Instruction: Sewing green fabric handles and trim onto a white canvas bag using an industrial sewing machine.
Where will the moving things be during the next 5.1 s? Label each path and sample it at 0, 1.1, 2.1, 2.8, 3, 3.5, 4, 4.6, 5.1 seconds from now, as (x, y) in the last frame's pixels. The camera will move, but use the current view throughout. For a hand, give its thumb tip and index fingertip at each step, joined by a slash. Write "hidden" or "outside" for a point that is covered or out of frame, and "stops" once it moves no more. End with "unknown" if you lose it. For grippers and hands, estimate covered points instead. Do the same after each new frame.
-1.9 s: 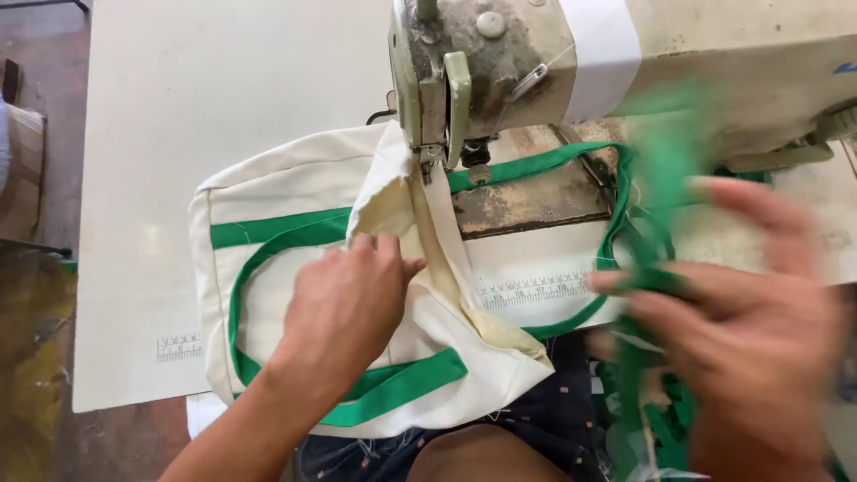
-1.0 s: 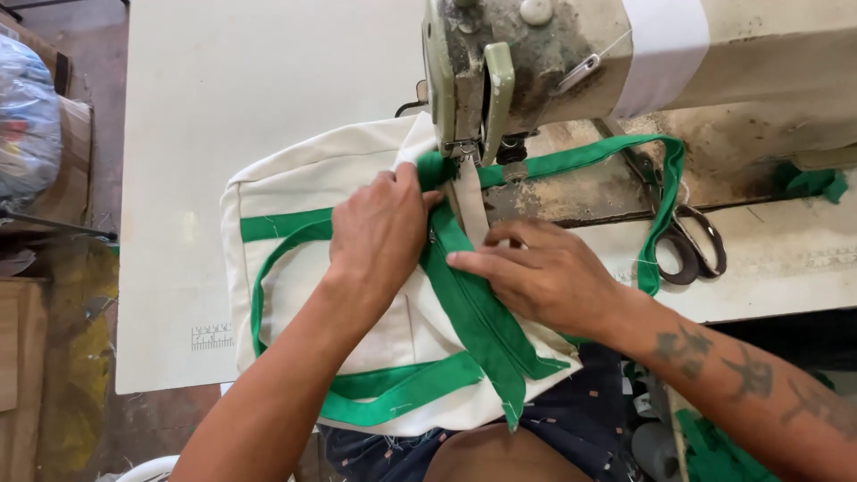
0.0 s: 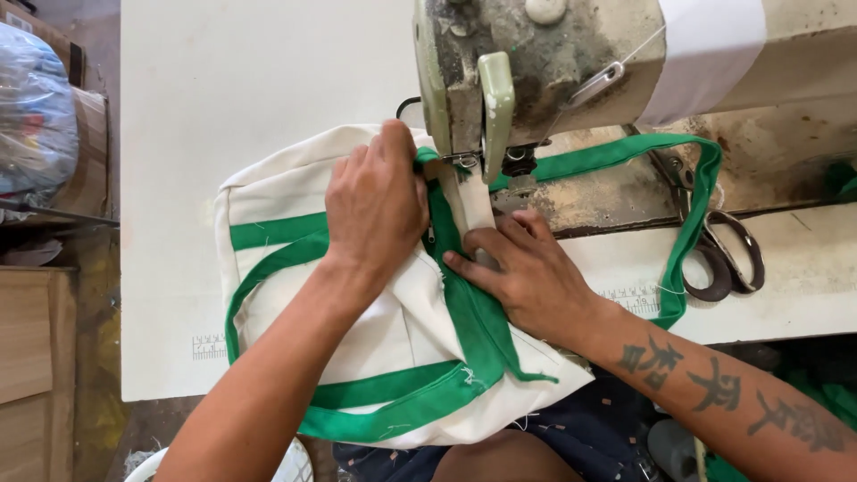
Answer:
green zipper strip: (465, 281) (462, 256) (463, 257) (459, 257) (458, 259) stops
left hand: (412, 177)/(403, 161) (460, 247)/(450, 201) (466, 253)/(453, 183) (464, 248)/(454, 192) stops
right hand: (484, 266)/(449, 258) (482, 259)/(506, 220) (509, 244)/(494, 211) (481, 250)/(469, 191) (478, 245)/(467, 192) stops

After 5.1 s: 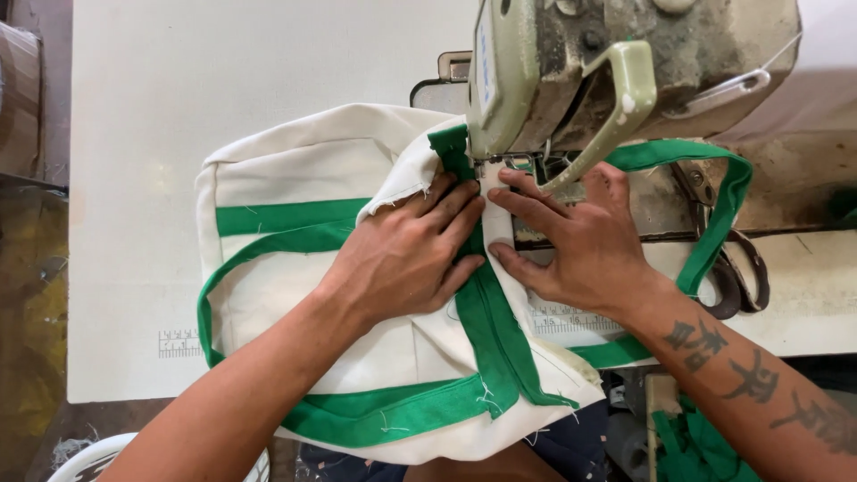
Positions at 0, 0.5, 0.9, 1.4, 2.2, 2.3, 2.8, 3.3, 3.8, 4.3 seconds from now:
green zipper strip: (479, 270) (489, 288) (488, 279) (483, 262) (490, 280) (489, 277) (489, 271) (487, 268) (488, 269) (493, 275)
left hand: (483, 260)/(481, 194) (490, 259)/(483, 203) (484, 251)/(480, 205) (484, 203)/(460, 161) (486, 206)/(453, 160) (485, 203)/(451, 165) (483, 232)/(478, 180) (484, 226)/(476, 175) (481, 228)/(474, 175) (495, 268)/(487, 225)
right hand: (496, 248)/(493, 189) (531, 359)/(534, 357) (527, 226)/(524, 195) (493, 253)/(490, 193) (496, 251)/(495, 187) (495, 249)/(496, 188) (492, 251)/(488, 188) (492, 250)/(486, 178) (490, 247)/(483, 185) (507, 353)/(547, 329)

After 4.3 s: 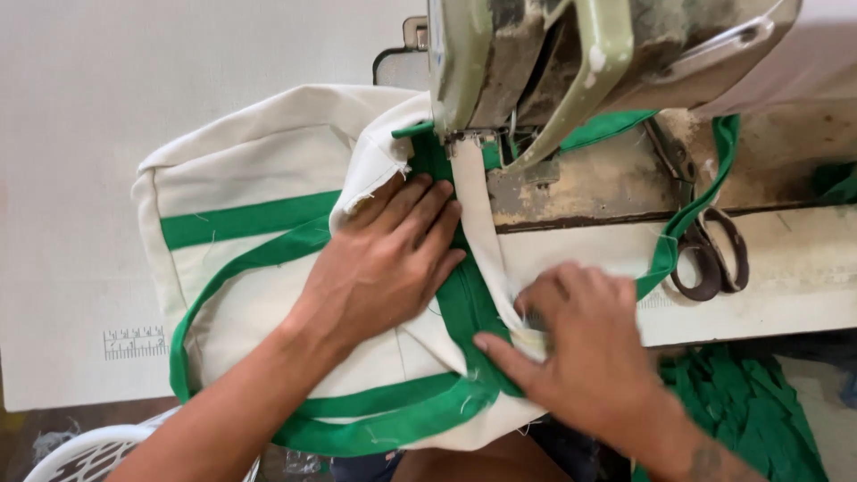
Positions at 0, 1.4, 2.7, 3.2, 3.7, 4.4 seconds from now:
white canvas bag with green handles: (337, 265) (333, 270) (325, 272) (321, 271) (321, 271) (330, 277)
green zipper strip: (458, 261) (455, 261) (443, 268) stops
left hand: (465, 251)/(455, 205) outside/(512, 446) (457, 247)/(457, 184) stops
right hand: (479, 340)/(522, 312) (536, 403)/(565, 426) (491, 147)/(478, 126) (513, 161)/(549, 138) (840, 204)/(850, 173) (802, 177)/(798, 170)

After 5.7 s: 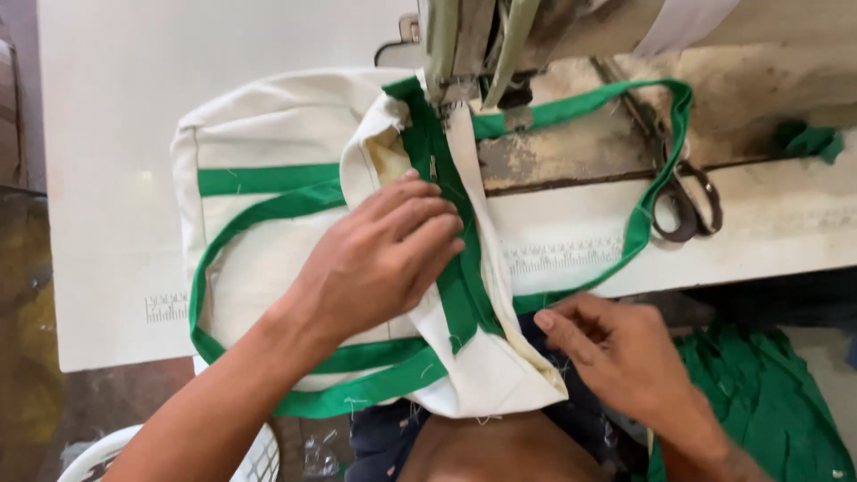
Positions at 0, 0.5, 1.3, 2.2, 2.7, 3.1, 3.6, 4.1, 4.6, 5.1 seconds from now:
large metal scissors: (666, 161) (666, 161) (666, 161) (666, 161) (666, 161) (666, 161) (666, 161) (666, 161) (666, 161) (713, 201)
left hand: (468, 245)/(459, 228) (472, 311)/(468, 304) (500, 303)/(513, 298) (432, 336)/(423, 263) (445, 282)/(442, 267) (461, 283)/(464, 263) (471, 267)/(481, 218) (473, 263)/(481, 216) (488, 288)/(484, 294) (479, 281)/(499, 288)
right hand: (543, 308)/(548, 326) (506, 348)/(530, 358) (498, 380)/(519, 393) (519, 368)/(534, 393) (508, 385)/(532, 396) (511, 378)/(512, 379) (515, 248)/(506, 216) (591, 464)/(610, 457) (706, 195)/(712, 179) (732, 291)/(760, 241)

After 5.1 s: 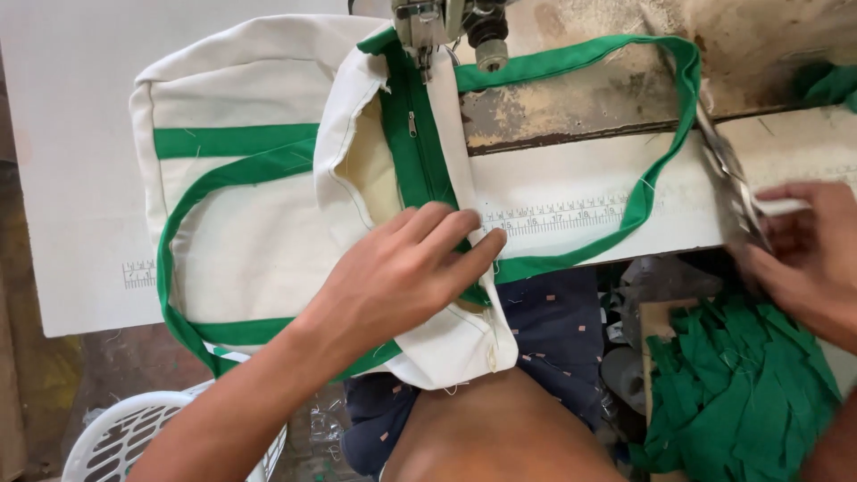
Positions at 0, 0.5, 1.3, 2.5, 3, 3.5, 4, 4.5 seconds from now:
white canvas bag with green handles: (319, 201) (336, 205) (340, 200) (317, 204) (314, 196) (307, 197) (301, 178) (295, 150)
green zipper strip: (424, 174) (430, 180) (436, 175) (425, 180) (427, 176) (422, 185) (420, 158) (411, 133)
large metal scissors: (719, 158) (684, 236) (618, 380) (744, 141) stops
left hand: (456, 239)/(476, 246) (454, 289)/(442, 291) (470, 273)/(454, 275) (430, 208)/(448, 172) (440, 182)/(443, 144) (433, 195)/(432, 143) (426, 176)/(431, 121) (413, 149)/(426, 96)

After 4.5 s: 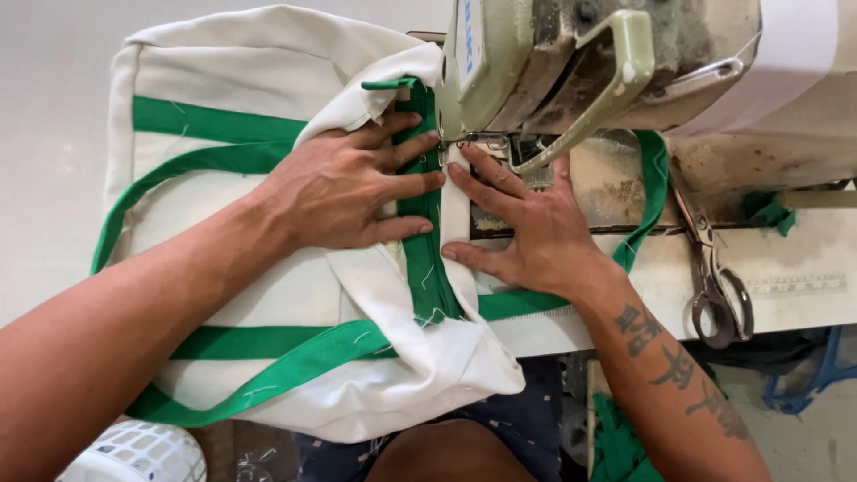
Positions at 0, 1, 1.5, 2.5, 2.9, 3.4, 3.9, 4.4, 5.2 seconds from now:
white canvas bag with green handles: (301, 214) (329, 244) (329, 245) (326, 258) (326, 253) (320, 252) stops
green zipper strip: (420, 208) (445, 222) (445, 226) (446, 244) (443, 234) (441, 231) stops
left hand: (427, 230)/(443, 178) (440, 342)/(454, 293) (450, 324)/(435, 318) (445, 353)/(450, 332) (423, 323)/(433, 319) (453, 311)/(447, 275) (458, 324)/(453, 281) (467, 332)/(462, 287) (454, 296)/(444, 240)
right hand: (450, 254)/(450, 168) (472, 391)/(485, 349) (479, 378)/(503, 370) (476, 392)/(478, 394) (484, 401)/(493, 409) (483, 395)/(496, 406) (466, 392)/(476, 394) (479, 411)/(465, 405) (463, 343)/(459, 253)

